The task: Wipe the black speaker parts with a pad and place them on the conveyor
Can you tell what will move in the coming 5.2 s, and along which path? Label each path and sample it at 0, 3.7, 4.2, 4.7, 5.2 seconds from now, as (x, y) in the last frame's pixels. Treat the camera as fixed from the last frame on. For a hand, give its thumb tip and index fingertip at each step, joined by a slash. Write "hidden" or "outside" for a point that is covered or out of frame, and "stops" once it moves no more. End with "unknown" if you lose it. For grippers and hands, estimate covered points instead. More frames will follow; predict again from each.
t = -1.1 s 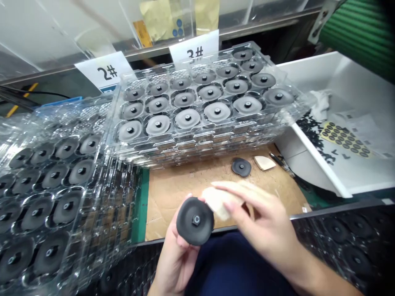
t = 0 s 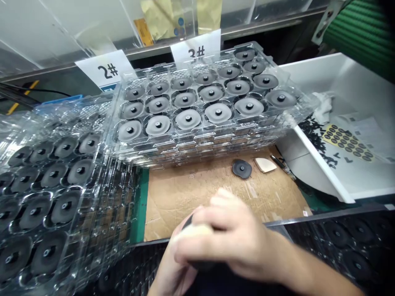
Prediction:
white wedge-shaped wiping pad: (188, 234) (211, 198) stops
black oval speaker part: hidden outside (336, 100) (259, 161) (216, 225)
right hand: (200, 244)/(179, 250) (196, 231)/(196, 229) (356, 23)/outside (254, 158)/(244, 153) (213, 213)/(201, 203)

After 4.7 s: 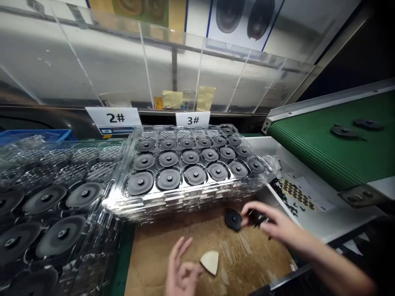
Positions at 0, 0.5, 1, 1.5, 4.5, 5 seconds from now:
black oval speaker part: (258, 217) outside outside outside (211, 259) outside
right hand: (259, 217)/(244, 208) (232, 280)/(208, 269) (238, 277)/(214, 268) (238, 276)/(216, 270) unknown

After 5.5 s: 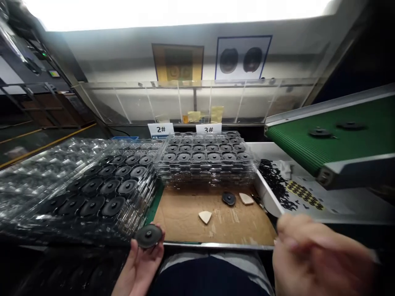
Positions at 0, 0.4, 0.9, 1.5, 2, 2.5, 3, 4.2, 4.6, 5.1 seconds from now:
white wedge-shaped wiping pad: (205, 217) (204, 213) (199, 205) (185, 213) (208, 198) (205, 189) (217, 215) (194, 207) (205, 207) (210, 224)
black oval speaker part: (149, 236) (177, 205) (180, 207) (185, 205) (203, 204) (206, 202) (208, 199) (192, 205) (197, 206) (196, 201)
left hand: (143, 236)/(149, 225) (167, 206)/(173, 198) (174, 205)/(178, 200) (187, 205)/(188, 199) (199, 202)/(201, 199) unknown
right hand: (266, 237)/(245, 230) (205, 214)/(203, 207) (196, 205)/(194, 201) (187, 206)/(180, 204) (211, 203)/(203, 200) (213, 189)/(205, 190) (219, 221)/(215, 211) (197, 201)/(191, 196) (208, 205)/(200, 201) (213, 217)/(208, 214)

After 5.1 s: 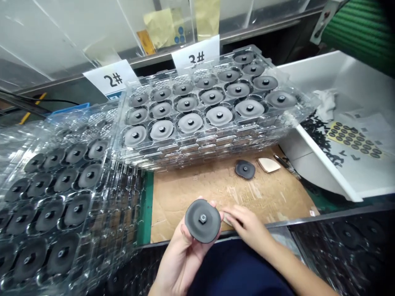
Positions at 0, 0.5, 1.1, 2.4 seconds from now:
white wedge-shaped wiping pad: (227, 219) (214, 242) (218, 226) (199, 218)
black oval speaker part: (202, 220) (200, 222) (215, 237) (209, 242)
left hand: (183, 221)/(198, 202) (199, 221)/(200, 199) (212, 239)/(214, 206) (192, 255)/(203, 208)
right hand: (230, 211)/(222, 206) (210, 234)/(193, 232) (238, 221)/(220, 226) (221, 223)/(202, 225)

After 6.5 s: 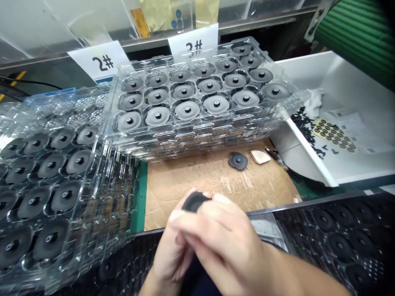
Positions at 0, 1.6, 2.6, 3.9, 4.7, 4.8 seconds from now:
white wedge-shaped wiping pad: (177, 218) (229, 193) (185, 226) (215, 190) stops
black oval speaker part: (196, 206) (207, 229) hidden (203, 229) (215, 237) (217, 226)
left hand: (196, 219)/(193, 197) (201, 244)/(204, 196) unknown
right hand: (202, 234)/(182, 226) (242, 191)/(228, 191) (212, 239)/(192, 226) (217, 229)/(210, 218) (231, 251)/(228, 238) (236, 220)/(232, 216)

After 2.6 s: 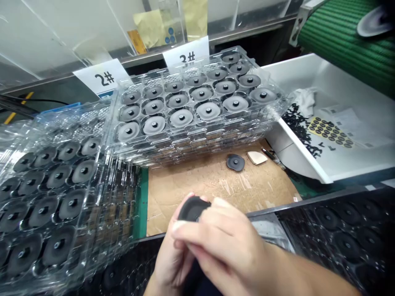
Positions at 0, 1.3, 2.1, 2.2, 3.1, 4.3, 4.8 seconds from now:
white wedge-shaped wiping pad: (179, 228) (213, 192) stops
black oval speaker part: hidden (197, 230) (208, 237) (212, 227) (56, 126) hidden hidden
black oval speaker part: (378, 21) (378, 21) (378, 21) (378, 21) (378, 21) (378, 21) (354, 36)
right hand: (201, 237)/(182, 226) (211, 229)/(204, 219) (224, 250)/(221, 238) (229, 220)/(227, 217) (190, 172)/(186, 178) (219, 153)/(206, 152) (321, 51)/(334, 26)

